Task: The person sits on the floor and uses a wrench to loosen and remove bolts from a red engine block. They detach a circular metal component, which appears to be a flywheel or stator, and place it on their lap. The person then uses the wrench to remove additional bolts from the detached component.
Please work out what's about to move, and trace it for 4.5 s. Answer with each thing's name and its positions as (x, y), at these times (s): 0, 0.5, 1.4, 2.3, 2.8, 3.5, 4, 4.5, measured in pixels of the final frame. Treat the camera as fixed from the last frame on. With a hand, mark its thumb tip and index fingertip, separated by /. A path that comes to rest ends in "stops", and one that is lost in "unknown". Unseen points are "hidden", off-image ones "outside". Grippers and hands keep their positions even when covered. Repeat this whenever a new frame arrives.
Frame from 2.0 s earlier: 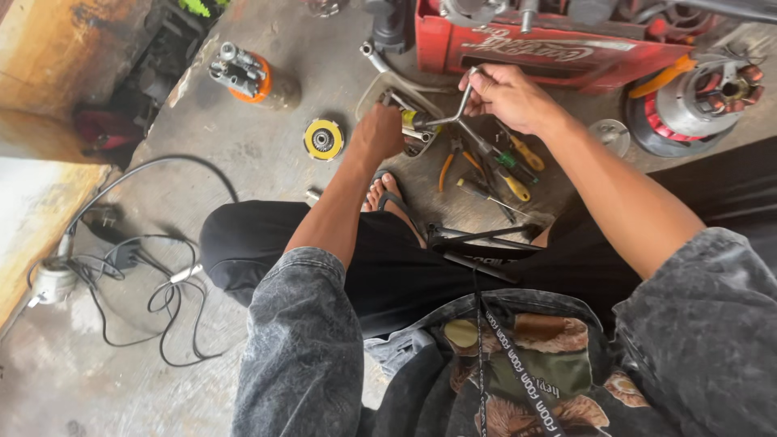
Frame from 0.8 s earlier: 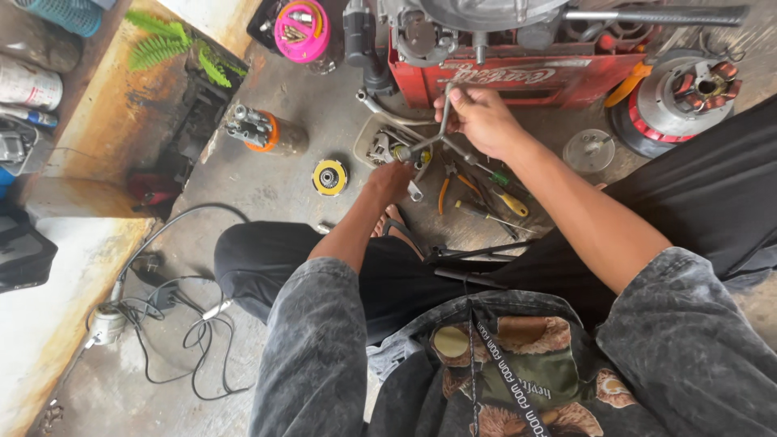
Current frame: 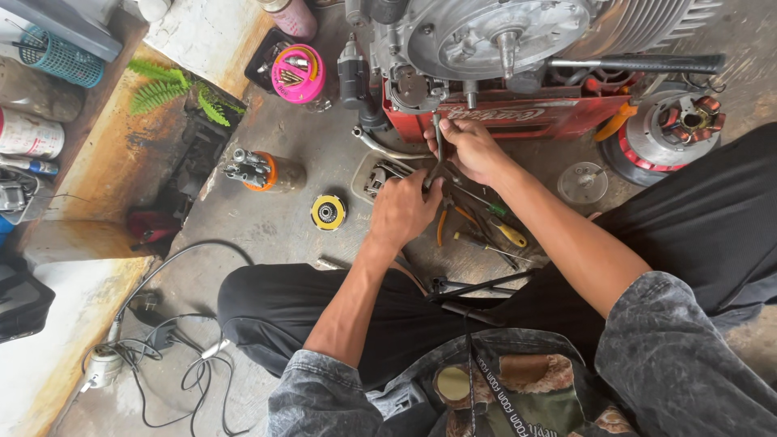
left hand: (439, 184)/(426, 177) (447, 177)/(432, 183) (425, 172)/(419, 175) (416, 133)/(422, 162) (422, 141)/(417, 159) (440, 165)/(435, 163) (394, 186)/(409, 187) (373, 189)/(389, 185)
right hand: (441, 118)/(427, 133) (439, 117)/(415, 133) (426, 152)/(425, 165) (425, 161)/(441, 157) (429, 157)/(437, 149) (433, 138)/(423, 139) (425, 134)/(430, 143) (425, 133)/(422, 141)

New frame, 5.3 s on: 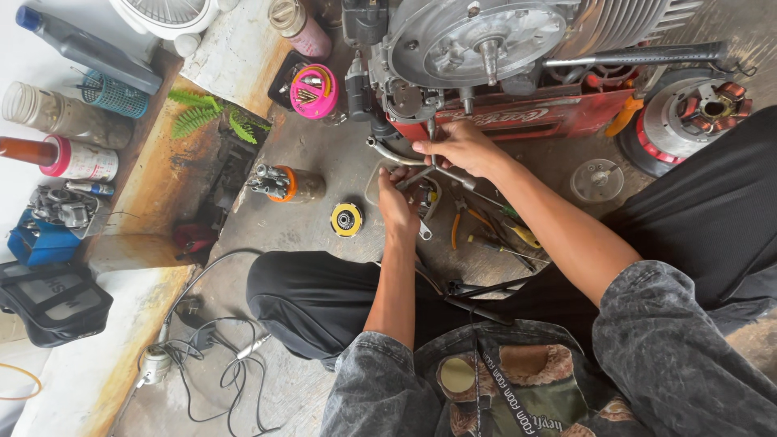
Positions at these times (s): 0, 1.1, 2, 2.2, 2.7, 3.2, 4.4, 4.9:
Y-shaped metal socket wrench: (433, 166) (350, 163) (331, 167) (334, 165) (339, 164) (340, 164) (342, 168) (350, 160)
small metal nut: hidden (428, 122) (423, 120) (423, 121) (424, 121) (425, 122) (437, 138) (486, 165)
left hand: (382, 169)/(405, 170) (334, 153)/(342, 134) (313, 164)/(325, 144) (317, 162)/(328, 143) (323, 161)/(333, 142) (325, 161)/(334, 142) (326, 161)/(336, 144) (334, 157)/(344, 135)
right hand: (412, 148)/(427, 150) (430, 118)/(427, 119) (426, 108)/(421, 111) (426, 108)/(420, 112) (428, 110)/(424, 113) (427, 111)/(426, 112) (429, 119)/(425, 120) (486, 163)/(486, 164)

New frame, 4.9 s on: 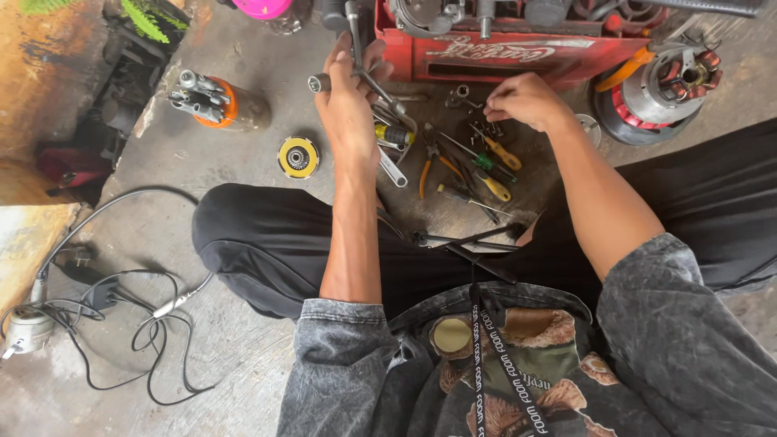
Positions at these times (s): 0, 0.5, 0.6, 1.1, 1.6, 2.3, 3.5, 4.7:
Y-shaped metal socket wrench: (359, 72) (362, 68) (364, 68) (366, 71) (366, 75) (385, 95) (402, 89) (404, 94)
left hand: (343, 63)/(350, 34) (345, 59)/(353, 34) (347, 58)/(355, 35) (351, 60)/(356, 38) (351, 66)/(356, 42) (384, 90)/(388, 72) (411, 84)/(393, 74) (382, 90)/(377, 74)
right hand: (489, 104)/(488, 105) (498, 106)/(494, 105) (497, 106)/(496, 105) (505, 121)/(504, 120) (515, 126)/(504, 126) (465, 100)/(456, 108) (400, 63)/(383, 89) (393, 88)/(406, 115)

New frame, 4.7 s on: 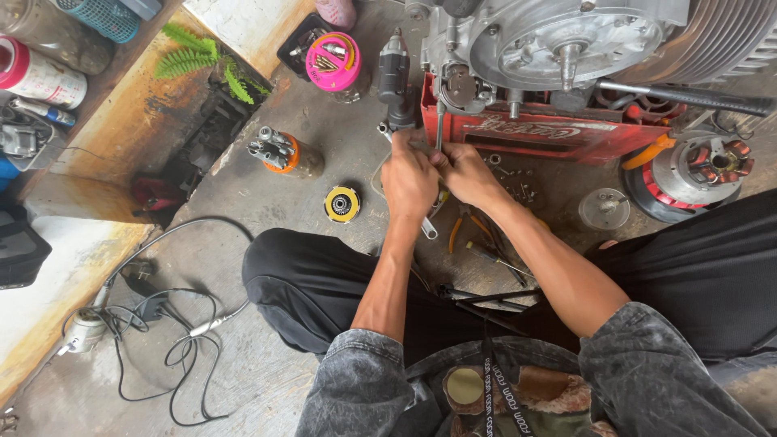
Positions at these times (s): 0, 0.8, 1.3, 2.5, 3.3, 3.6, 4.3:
left hand: (419, 151)/(416, 138) (356, 136)/(378, 134) (408, 103)/(411, 110) (454, 121)/(444, 122) (454, 122)/(443, 119) (459, 120)/(447, 118) (449, 121)/(442, 117)
right hand: (428, 150)/(438, 172) (436, 135)/(438, 139) (432, 131)/(427, 135) (434, 139)/(433, 148) (434, 137)/(435, 143) (432, 140)/(434, 147) (435, 141)/(437, 151)

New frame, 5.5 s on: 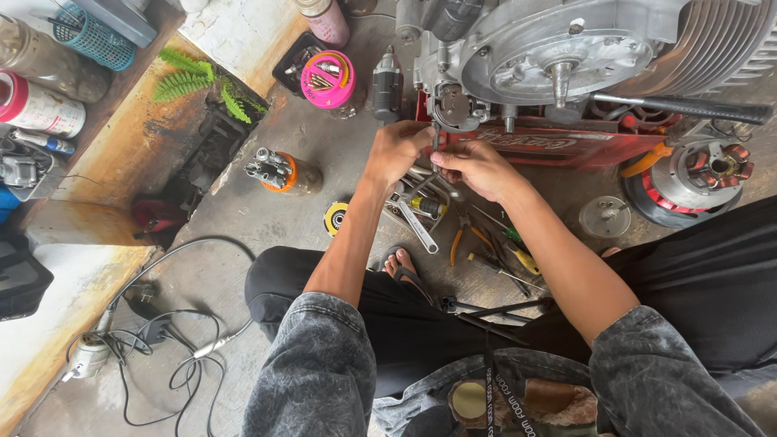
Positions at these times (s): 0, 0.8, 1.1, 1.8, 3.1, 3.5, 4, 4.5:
Y-shaped metal socket wrench: (435, 170) (440, 181) (445, 180) (490, 199) (596, 168) (560, 173) (506, 168) (495, 160)
left hand: (435, 130)/(431, 125) (432, 139)/(434, 133) (430, 144)/(435, 138) (431, 158)/(434, 161) (489, 204)/(486, 204) (473, 177)/(470, 181) (427, 127)/(418, 110) (441, 127)/(428, 104)
right hand: (432, 156)/(436, 161) (433, 179)/(437, 178) (444, 179)/(447, 174) (485, 190)/(479, 185) (584, 161)/(593, 163) (547, 162)/(536, 178) (488, 137)/(479, 141) (502, 117)/(483, 125)

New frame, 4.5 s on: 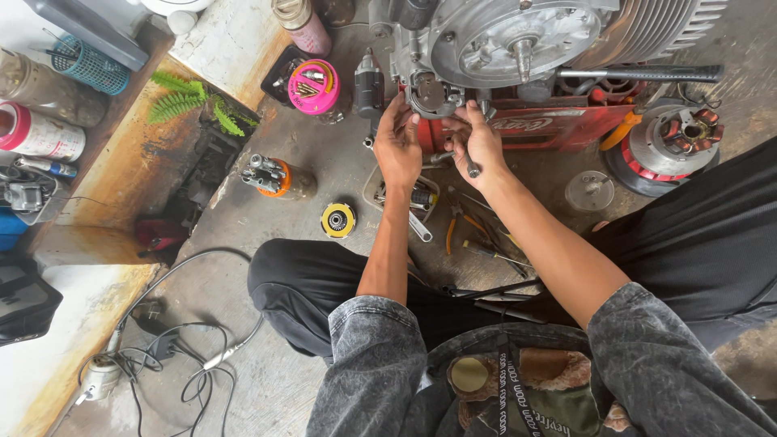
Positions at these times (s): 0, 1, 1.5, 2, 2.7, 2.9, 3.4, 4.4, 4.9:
left hand: (414, 115)/(400, 95) (402, 107)/(412, 108) (405, 90)/(411, 94) (402, 83)/(409, 100) (404, 84)/(424, 95) stops
right hand: (470, 101)/(454, 112) (460, 87)/(447, 116) (455, 87)/(445, 119) (448, 84)/(439, 121) (469, 95)/(460, 116) (470, 101)/(455, 111) (470, 100)/(456, 113) (458, 93)/(448, 117) (437, 96)/(440, 109)

